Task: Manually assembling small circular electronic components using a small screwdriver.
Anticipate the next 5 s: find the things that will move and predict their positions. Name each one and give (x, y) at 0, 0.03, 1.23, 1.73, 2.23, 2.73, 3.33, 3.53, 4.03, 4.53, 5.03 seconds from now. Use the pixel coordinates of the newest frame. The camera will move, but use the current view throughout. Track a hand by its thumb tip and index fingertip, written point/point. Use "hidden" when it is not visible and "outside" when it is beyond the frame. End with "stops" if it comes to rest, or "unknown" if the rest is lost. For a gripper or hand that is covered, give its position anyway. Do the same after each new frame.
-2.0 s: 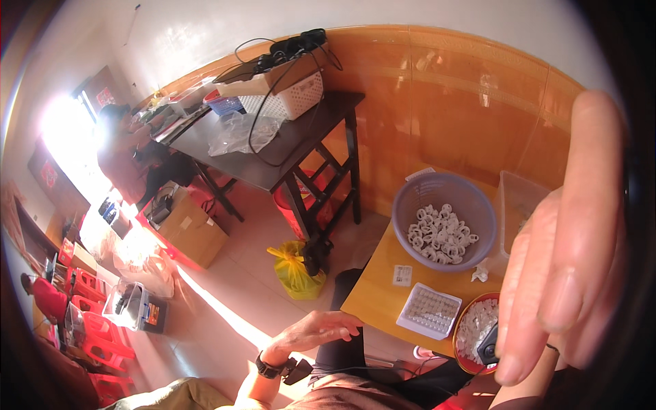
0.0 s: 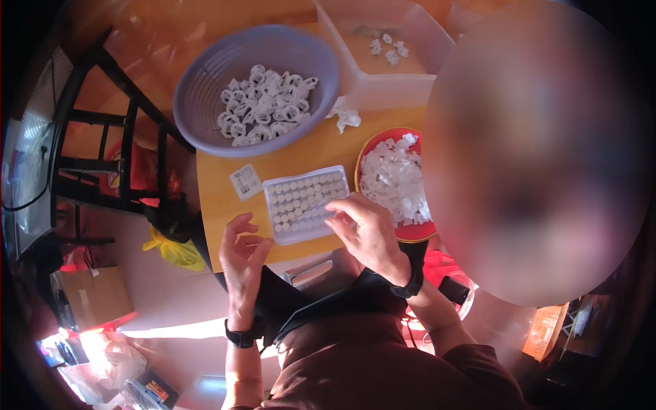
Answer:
white round plastic housing: hidden hidden hidden hidden (231, 206) (306, 263) (260, 257) (267, 253) (271, 255) (285, 263) (282, 259)
small silver button cell: hidden hidden hidden hidden hidden hidden hidden (285, 226) (287, 229) (286, 263) hidden
left hand: (268, 241)/(251, 218) (270, 242)/(253, 218) (209, 129)/(203, 99) (241, 140)/(242, 133) (232, 189)/(232, 183) (299, 262)/(305, 250) (240, 261)/(262, 242) (245, 256)/(267, 237) (254, 261)/(273, 241) (273, 266)/(280, 251) (269, 261)/(280, 251)
right hand: (331, 222)/(332, 209) (329, 222)/(330, 210) (373, 217)/(371, 206) (379, 236)/(378, 228) (348, 253)/(346, 244) (313, 261)/(314, 252) (302, 227)/(302, 221) (294, 227)/(292, 219) (299, 229)/(293, 227) (297, 265)/(292, 266) (298, 276)/(288, 270)

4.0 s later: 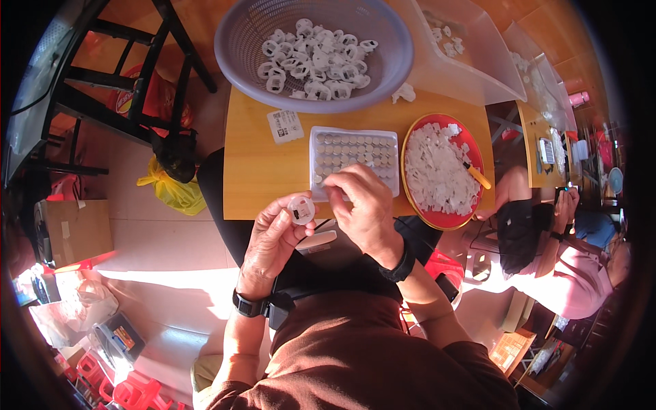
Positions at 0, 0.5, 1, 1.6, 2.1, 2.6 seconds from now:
white round plastic housing: (300, 210) (316, 221) (314, 217) stops
small silver button cell: (324, 184) (321, 221) hidden hidden hidden hidden
left hand: (282, 213)/(303, 194) (304, 223)/(311, 208) (299, 216)/(311, 207) (293, 209)/(307, 202) stops
right hand: (335, 187)/(333, 183) (330, 226)/(330, 225) (327, 239)/(323, 229) (341, 177)/(339, 167) (341, 183)/(344, 173) (342, 186)/(346, 181)

